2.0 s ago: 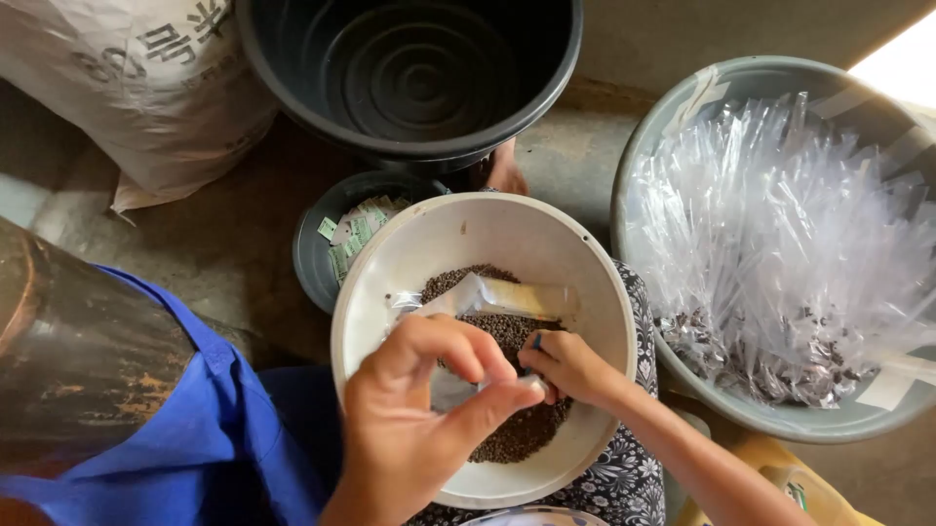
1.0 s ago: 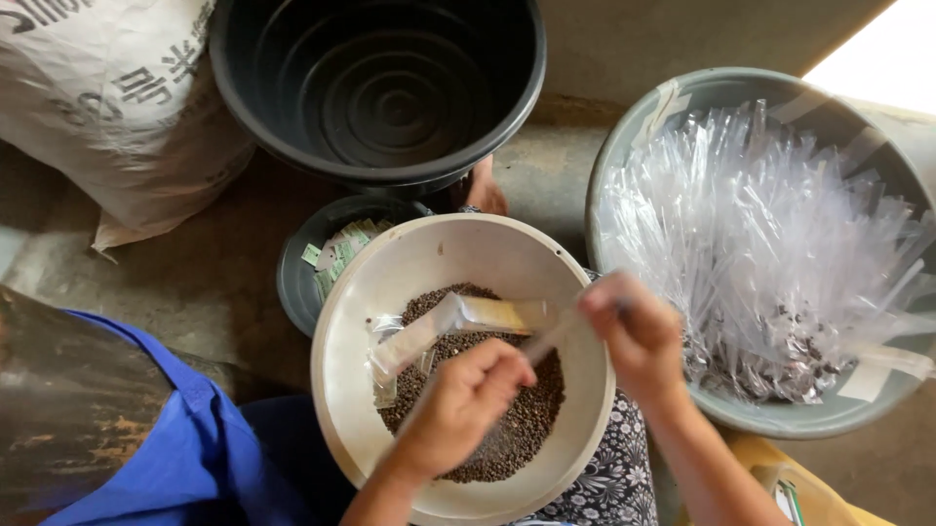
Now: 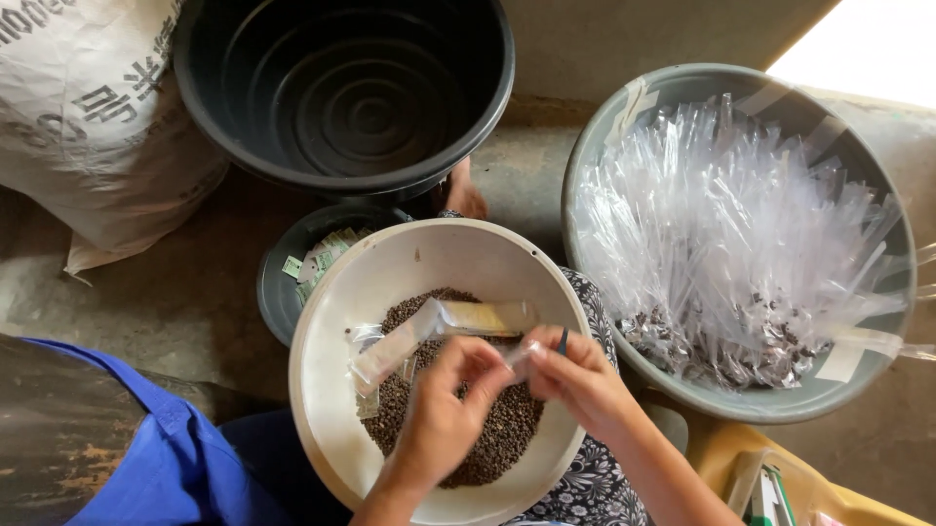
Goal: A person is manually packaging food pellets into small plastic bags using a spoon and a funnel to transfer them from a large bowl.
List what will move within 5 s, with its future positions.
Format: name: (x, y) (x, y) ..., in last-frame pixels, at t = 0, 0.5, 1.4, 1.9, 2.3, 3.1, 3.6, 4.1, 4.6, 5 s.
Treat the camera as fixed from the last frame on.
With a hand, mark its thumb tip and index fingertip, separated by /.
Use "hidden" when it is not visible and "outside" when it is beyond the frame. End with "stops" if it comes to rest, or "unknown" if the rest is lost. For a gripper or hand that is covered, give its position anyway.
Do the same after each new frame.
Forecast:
small blue spoon: (562, 340) (549, 406) (491, 337) (534, 364) (530, 349) (524, 324) (545, 381) (571, 391) (629, 325) (492, 361)
small clear plastic bag: (518, 359) (462, 324) hidden hidden hidden hidden hidden hidden hidden hidden
small clear plastic bag: hidden hidden (456, 398) (490, 426) (471, 360) (507, 345) (497, 393) (470, 303) hidden hidden
small clear plastic bag: hidden hidden hidden hidden hidden hidden hidden hidden (504, 314) (416, 426)
left hand: (508, 374)/(502, 368) (390, 249)/(389, 256) (479, 427)/(439, 422) (536, 423)/(507, 399) (495, 344)/(462, 332) (490, 369)/(511, 370) (485, 367)/(483, 367) (418, 249)/(412, 250) (516, 314)/(518, 310) (467, 435)/(425, 430)
right hand: (534, 355)/(525, 364) (514, 403)/(516, 415) (479, 349)/(481, 359) (531, 347)/(530, 372) (475, 391)/(486, 392) (505, 333)/(508, 343) (523, 380)/(511, 413) (561, 395)/(535, 387) (648, 291)/(615, 305) (478, 363)/(484, 375)

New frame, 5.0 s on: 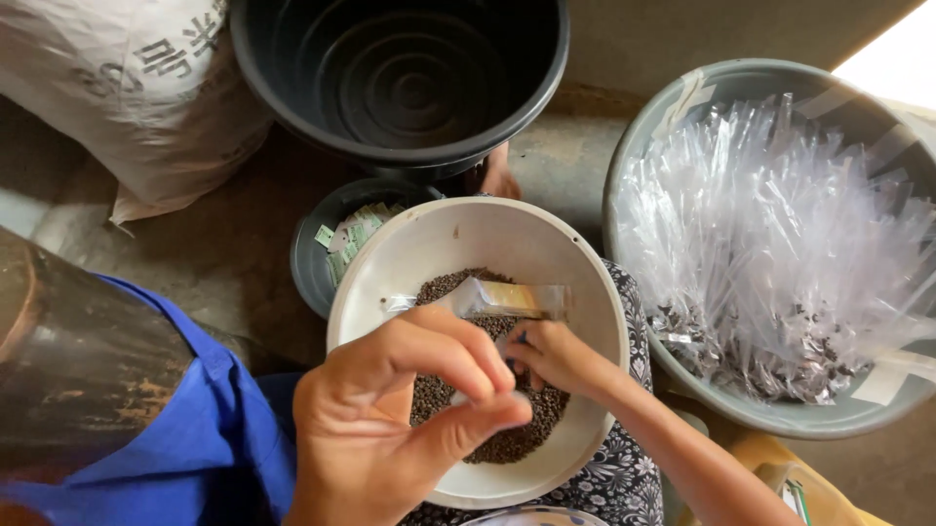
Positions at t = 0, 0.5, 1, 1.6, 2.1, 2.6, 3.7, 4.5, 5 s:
small blue spoon: (518, 348) (578, 355) hidden hidden (572, 380) (588, 383) (518, 341) (526, 378) (534, 415)
small clear plastic bag: (475, 394) (525, 413) (547, 348) (529, 352) (522, 378) (508, 297) hidden hidden hidden
small clear plastic bag: hidden hidden hidden hidden hidden hidden (484, 401) (513, 345) (491, 344)
left hand: (525, 409)/(485, 399) (574, 408)/(538, 363) (596, 391)/(560, 298) (504, 362)/(530, 358) (511, 350)/(514, 348) (448, 225)/(448, 229) (500, 378)/(451, 370) (563, 334)/(551, 320) (492, 318)/(495, 288)
right hand: (504, 348)/(509, 361) (589, 333)/(571, 352) (567, 373)/(538, 357) (532, 319)/(540, 338) (559, 364)/(540, 402) (555, 373)/(562, 381) (505, 351)/(508, 371) (525, 363)/(518, 326) (508, 415)/(501, 408)

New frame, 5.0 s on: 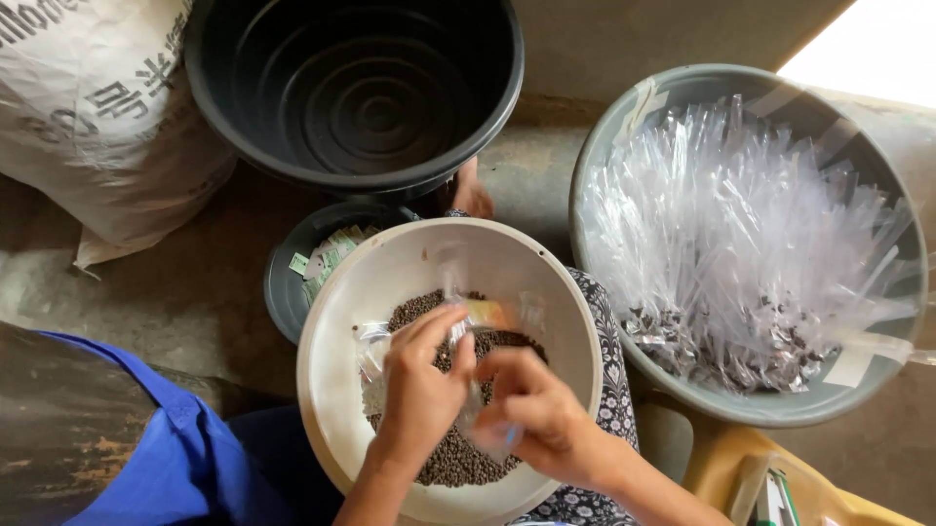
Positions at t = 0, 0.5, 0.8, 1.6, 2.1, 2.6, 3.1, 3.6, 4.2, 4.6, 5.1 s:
small blue spoon: (510, 434) (549, 349) (554, 363) (696, 304) (607, 327) (499, 354) (549, 334) (622, 305) (544, 333) (544, 383) (558, 413)
small clear plastic bag: (465, 365) (510, 371) (499, 380) hidden hidden hidden hidden hidden hidden hidden hidden
small clear plastic bag: hidden hidden hidden hidden (477, 366) (426, 425) (489, 357) (533, 344) (507, 356) (503, 390) (489, 341)
left hand: (466, 338)/(468, 308) (510, 396)/(507, 378) (528, 406)/(517, 366) (526, 336)/(531, 334) (525, 363)/(522, 357) (494, 421)/(438, 409) (509, 350)/(465, 321) (494, 367)/(499, 385) (509, 362)/(507, 352) (499, 386)/(499, 378) (415, 274)/(417, 282)
right hand: (484, 437)/(478, 430) (512, 358)/(511, 354) (520, 370)/(513, 344) (679, 296)/(693, 291) (471, 368)/(457, 349) (492, 345)/(492, 371) (505, 373)/(500, 368) (591, 306)/(584, 316) (517, 336)/(528, 337) (518, 394)/(513, 414) (534, 417)/(537, 422)

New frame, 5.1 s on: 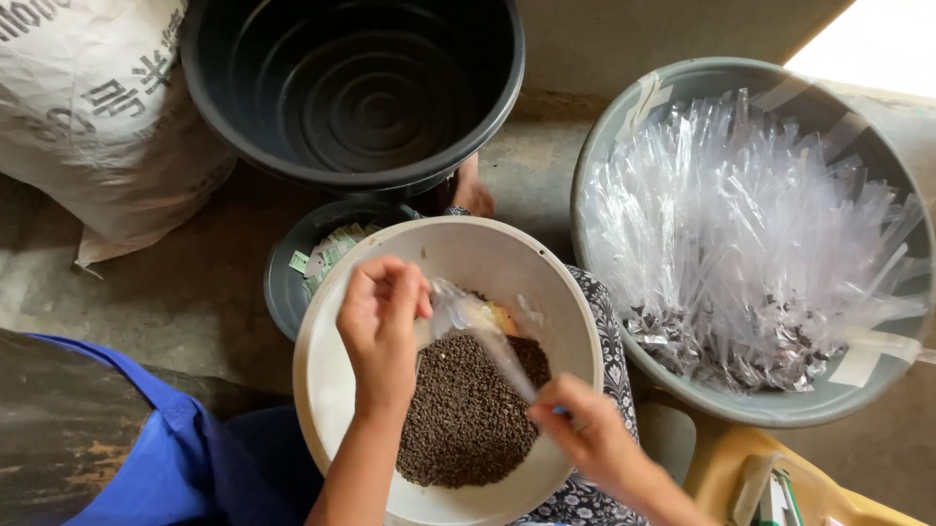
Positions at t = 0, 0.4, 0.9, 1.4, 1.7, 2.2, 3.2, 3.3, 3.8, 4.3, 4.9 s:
small blue spoon: (560, 411) (719, 291) (489, 344) (546, 342) (557, 339) (631, 296) (545, 393) (558, 360) (548, 354) (538, 349) (517, 358)
small clear plastic bag: hidden (515, 308) (477, 431) (501, 442) (492, 398) (542, 338) (492, 412) (501, 373) (592, 255) hidden hidden
small clear plastic bag: hidden hidden hidden hidden hidden hidden hidden hidden hidden (509, 329) (467, 455)
left hand: (413, 272)/(416, 280) (521, 337)/(525, 332) (499, 452)/(454, 442) (532, 447)/(508, 435) (517, 374)/(490, 351) (497, 381)/(507, 406) (493, 380)/(496, 381) (513, 403)/(516, 362) (500, 284)/(501, 260) (517, 323)/(517, 328) (490, 429)/(465, 426)
right hand: (536, 415)/(539, 420) (701, 283)/(711, 276) (471, 368)/(467, 368) (538, 320)/(534, 353) (545, 354)/(517, 343) (599, 288)/(593, 307) (514, 405)/(510, 431) (516, 368)/(514, 357) (641, 310)/(637, 309) (557, 328)/(538, 299) (512, 334)/(508, 359)

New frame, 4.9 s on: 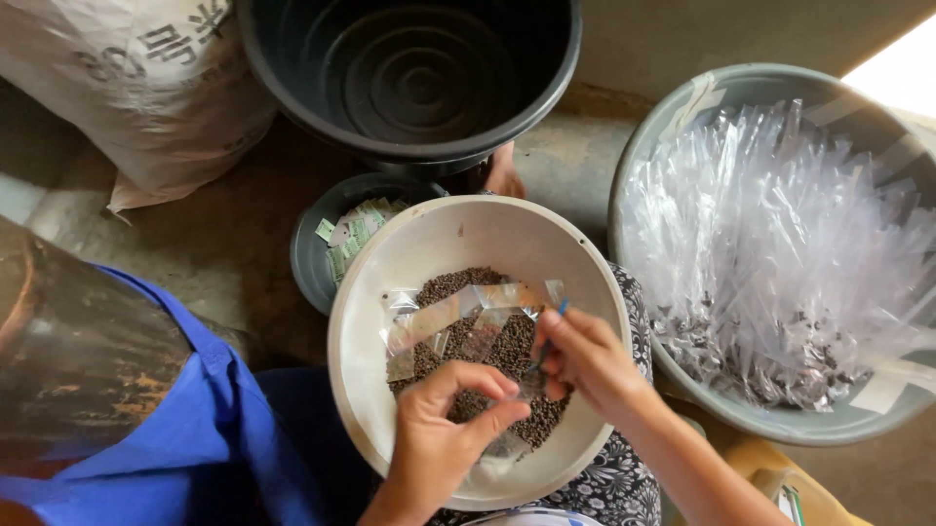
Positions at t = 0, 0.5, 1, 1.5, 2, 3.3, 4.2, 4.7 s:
small blue spoon: (547, 345) (586, 335) (638, 322) (556, 318) (562, 364) (543, 348) (605, 311) (616, 347)
small clear plastic bag: (502, 431) (511, 357) (544, 308) (531, 344) (524, 395) hidden hidden hidden
small clear plastic bag: hidden hidden hidden hidden hidden (516, 339) (543, 400) (556, 344)
left hand: (526, 408)/(502, 403) (544, 314)/(520, 302) (489, 310)/(494, 307) (524, 341)/(530, 342) (531, 364)/(529, 357) (555, 326)/(568, 314) (569, 380)/(543, 348) (580, 366)/(569, 368)
right hand: (545, 321)/(538, 346) (499, 374)/(499, 381) (604, 321)/(591, 330) (533, 316)/(543, 324) (527, 364)/(532, 397) (537, 343)/(521, 335) (624, 299)/(589, 307) (571, 326)/(565, 341)

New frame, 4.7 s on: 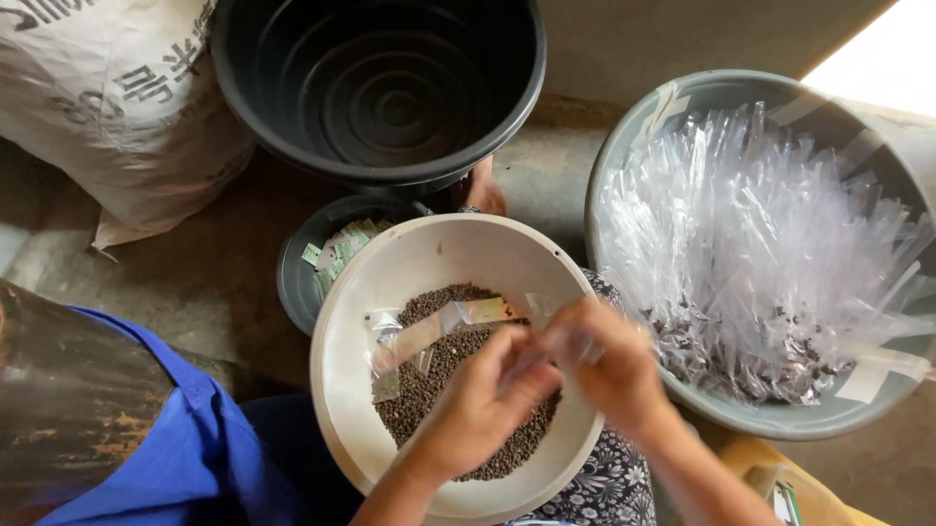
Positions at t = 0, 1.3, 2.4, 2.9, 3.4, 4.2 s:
small blue spoon: (592, 352) (554, 361) (536, 331) (514, 349) hidden hidden
small clear plastic bag: (534, 354) (514, 378) hidden hidden hidden hidden
small clear plastic bag: hidden hidden (484, 352) (444, 407) (495, 371) (521, 356)
left hand: (556, 374)/(547, 376) (510, 350)/(515, 363) (524, 330)/(536, 309) (499, 409)/(469, 403) (511, 333)/(483, 320) (495, 359)/(513, 337)
right hand: (547, 335)/(543, 350) (520, 360)/(512, 362) (513, 342)/(495, 322) (508, 334)/(507, 362) (477, 407)/(480, 410) (533, 361)/(526, 364)

